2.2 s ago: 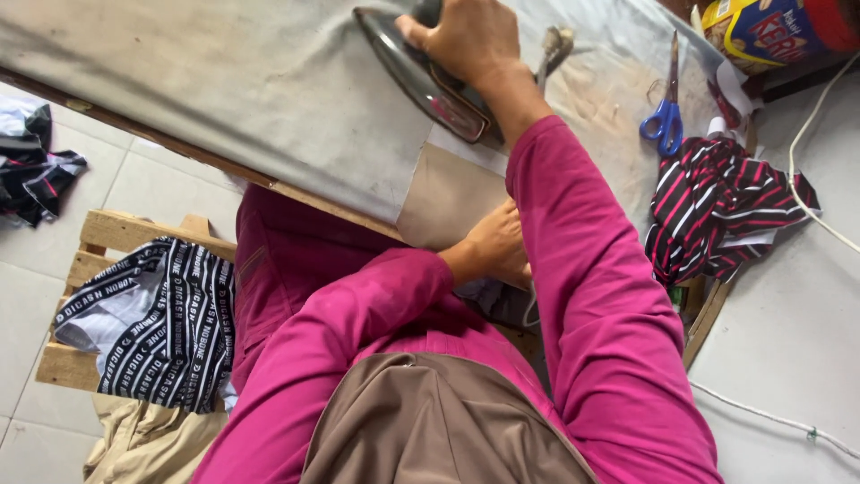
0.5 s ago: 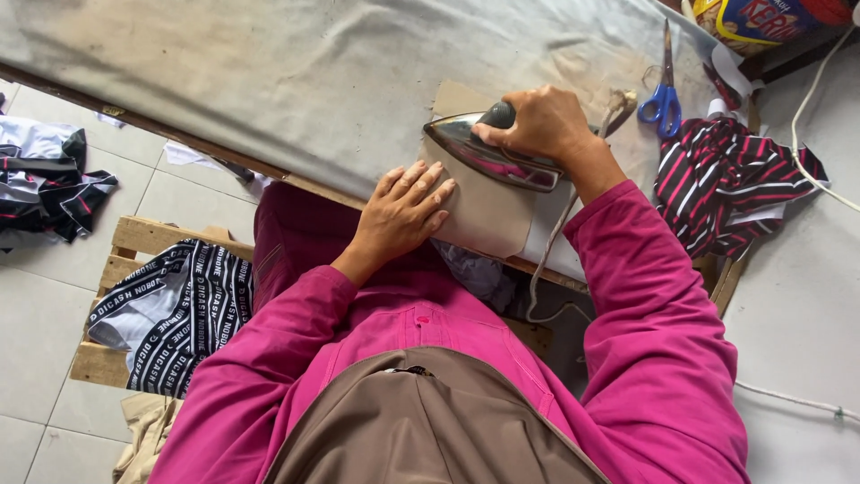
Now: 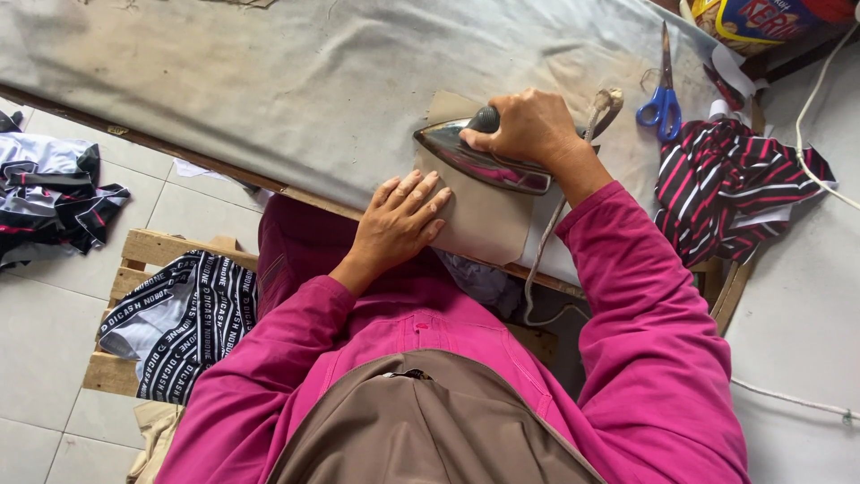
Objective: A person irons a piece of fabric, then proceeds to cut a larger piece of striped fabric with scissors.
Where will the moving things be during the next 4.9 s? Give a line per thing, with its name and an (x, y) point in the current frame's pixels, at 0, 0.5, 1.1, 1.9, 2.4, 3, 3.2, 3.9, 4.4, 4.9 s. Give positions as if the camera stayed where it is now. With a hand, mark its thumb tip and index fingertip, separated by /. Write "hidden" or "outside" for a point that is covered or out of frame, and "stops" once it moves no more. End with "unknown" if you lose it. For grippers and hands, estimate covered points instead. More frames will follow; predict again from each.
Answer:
dark clothes iron: (484, 153) (496, 139) (526, 134) (516, 182) (530, 193) (585, 238) (595, 227) (604, 78) (601, 64) (572, 69)
left hand: (442, 218)/(449, 192) (442, 219)/(448, 193) (462, 186)/(459, 141) (434, 122)/(416, 75) (432, 122)/(415, 75) (428, 120)/(414, 77) (433, 132)/(425, 92) (434, 147)/(424, 107) (432, 141)/(425, 108) (429, 142)/(420, 112)
right hand: (464, 135)/(500, 127) (479, 98)/(519, 103) (520, 82)/(556, 93) (495, 158)/(531, 157) (510, 176)/(537, 179) (573, 206)/(607, 228) (584, 187)/(610, 213) (619, 26)/(633, 59) (644, 3)/(653, 26) (567, 65)/(604, 30)

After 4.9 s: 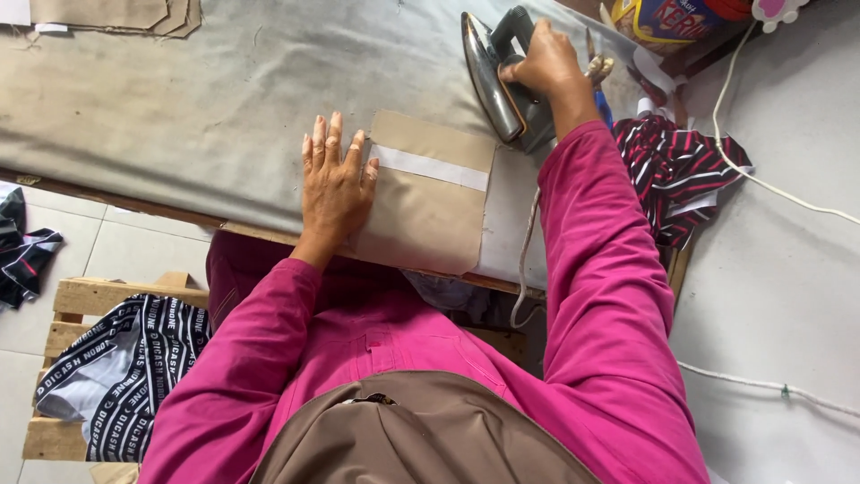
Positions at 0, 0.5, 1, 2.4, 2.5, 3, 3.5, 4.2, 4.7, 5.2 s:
dark clothes iron: (508, 78) (504, 76) (500, 81) (506, 65) (506, 65) (506, 65) (506, 65) outside outside outside
beige fabric piece with white strip: (425, 192) (425, 192) (409, 177) outside outside outside stops
left hand: (374, 161)/(362, 132) (363, 144)/(356, 129) (361, 120)/(350, 120) outside outside outside (281, 80)/(244, 37) (407, 13)/outside (439, 15)/outside (436, 15)/outside
right hand: (502, 74)/(533, 40) (497, 64)/(534, 27) (516, 57)/(520, 6) (462, 201)/(458, 191) (461, 200)/(458, 190) (459, 199)/(456, 186) (539, 77)/(543, 56) outside outside outside

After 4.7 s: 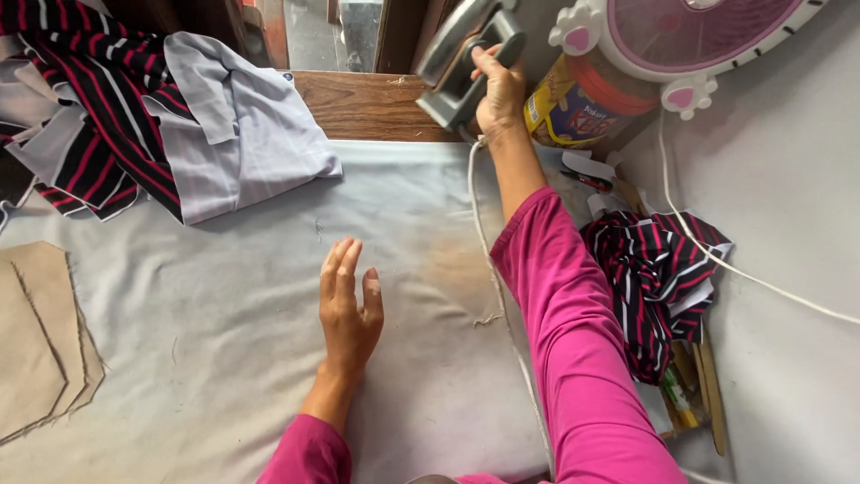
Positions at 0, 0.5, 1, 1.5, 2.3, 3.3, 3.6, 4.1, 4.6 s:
dark clothes iron: (468, 60) (503, 64) (498, 73) (452, 122) (440, 216) (447, 198) (467, 103) (500, 77) (498, 88)
left hand: (366, 270)/(358, 246) (362, 271)/(354, 245) (362, 271)/(355, 245) (318, 269)/(316, 247) (314, 274)/(308, 254) (314, 274)/(312, 254) (318, 271)/(316, 250) (330, 267)/(331, 246) (329, 266)/(328, 246)
right hand: (477, 49)/(490, 56) (500, 73)/(508, 80) (498, 81)/(529, 58) (444, 82)/(455, 75) (430, 217)/(450, 168) (436, 173)/(448, 168) (481, 74)/(486, 78) (506, 69)/(516, 76) (499, 99)/(508, 96)

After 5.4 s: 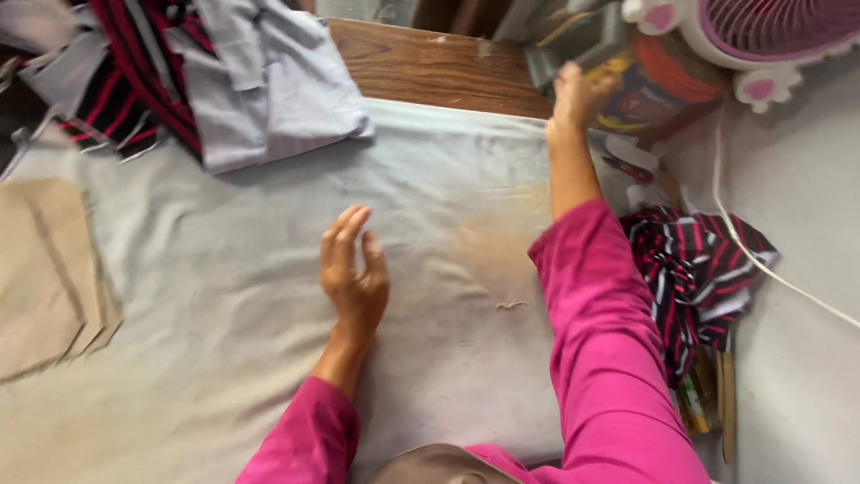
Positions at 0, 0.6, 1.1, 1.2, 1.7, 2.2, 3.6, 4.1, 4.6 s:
beige fabric piece with white strip: (32, 289) (32, 289) outside outside outside outside outside stops
stack of beige fabric pieces: (59, 280) (59, 280) outside outside outside outside outside stops
long black, pink and white striped fabric: (242, 83) (242, 83) (242, 83) (242, 83) (242, 83) (242, 83) (374, 258) (372, 272) (380, 334)
left hand: (364, 232)/(366, 211) outside outside outside outside outside outside/(332, 479) (341, 455)/(340, 462) outside
right hand: (568, 66)/(590, 65) (394, 255)/(405, 214) (399, 255)/(410, 215) (400, 255)/(411, 216) (401, 251)/(409, 217) (412, 259)/(416, 231) (494, 403)/(500, 398) (515, 446)/(521, 434) outside

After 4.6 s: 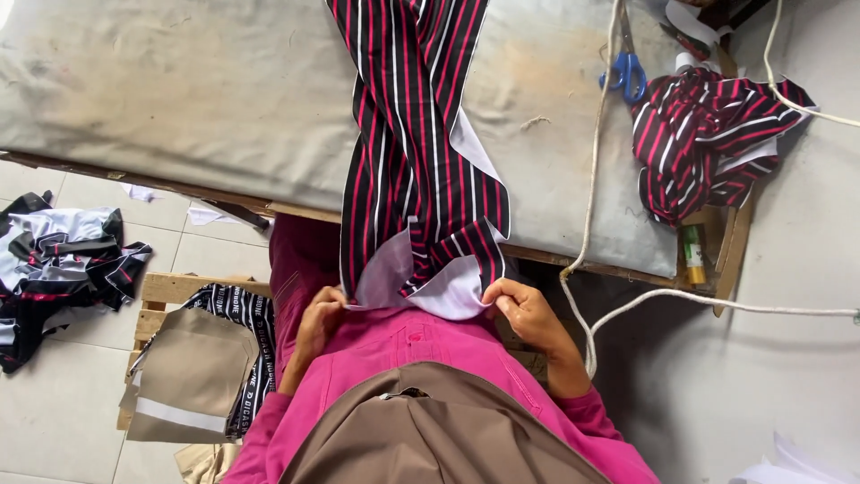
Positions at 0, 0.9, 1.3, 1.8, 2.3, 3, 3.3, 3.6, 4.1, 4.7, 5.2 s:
long black, pink and white striped fabric: (419, 161) (426, 185) (431, 181) (415, 95) outside (411, 87) (417, 87) (438, 88) (431, 81) (448, 79) (455, 90)
left hand: (337, 300)/(344, 298) (374, 282)/(377, 277) (337, 283)/(331, 255) (380, 130)/(368, 90) outside (352, 155)/(343, 120) (359, 161)/(347, 120) (364, 169)/(352, 120) (369, 202)/(348, 174) (375, 214)/(361, 184) (462, 176)/(463, 150)
right hand: (499, 302)/(482, 305) (509, 285)/(490, 291) (560, 288)/(558, 287) (522, 154)/(493, 140) unknown

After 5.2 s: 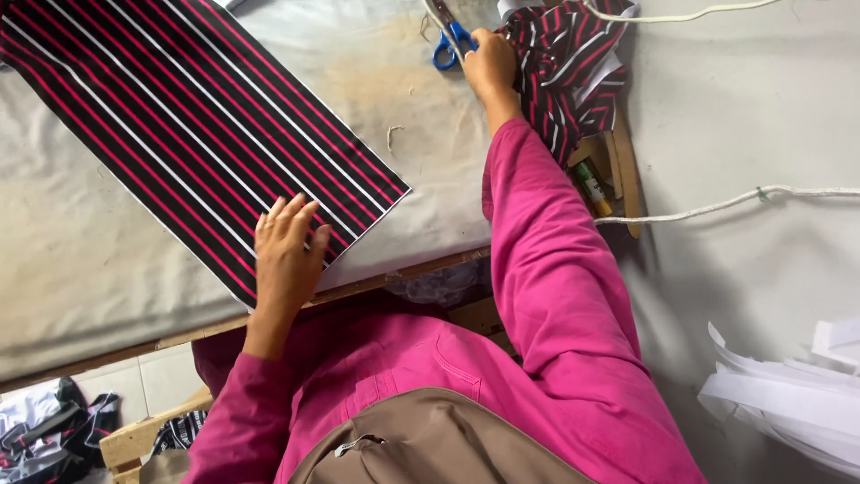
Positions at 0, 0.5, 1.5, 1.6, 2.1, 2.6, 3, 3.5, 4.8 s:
blue-handled scissors: (450, 32) (479, 24) (439, 127) (443, 150) (417, 280) (432, 263) (406, 275) (415, 254) (415, 251)
left hand: (326, 231)/(315, 205) (344, 228)/(329, 191) (337, 228)/(302, 191) (334, 227)/(301, 190) (308, 217)/(281, 189) (308, 217)/(281, 188) (306, 217)/(282, 187) (308, 219)/(281, 191) (341, 229)/(293, 191)
right hand: (478, 50)/(473, 40) (500, 17)/(502, 14) (465, 154)/(467, 145) (467, 174)/(463, 175) (446, 298)/(437, 323) (457, 282)/(448, 304) (431, 294)/(414, 315) (432, 275)/(434, 290) (426, 273)/(437, 286)

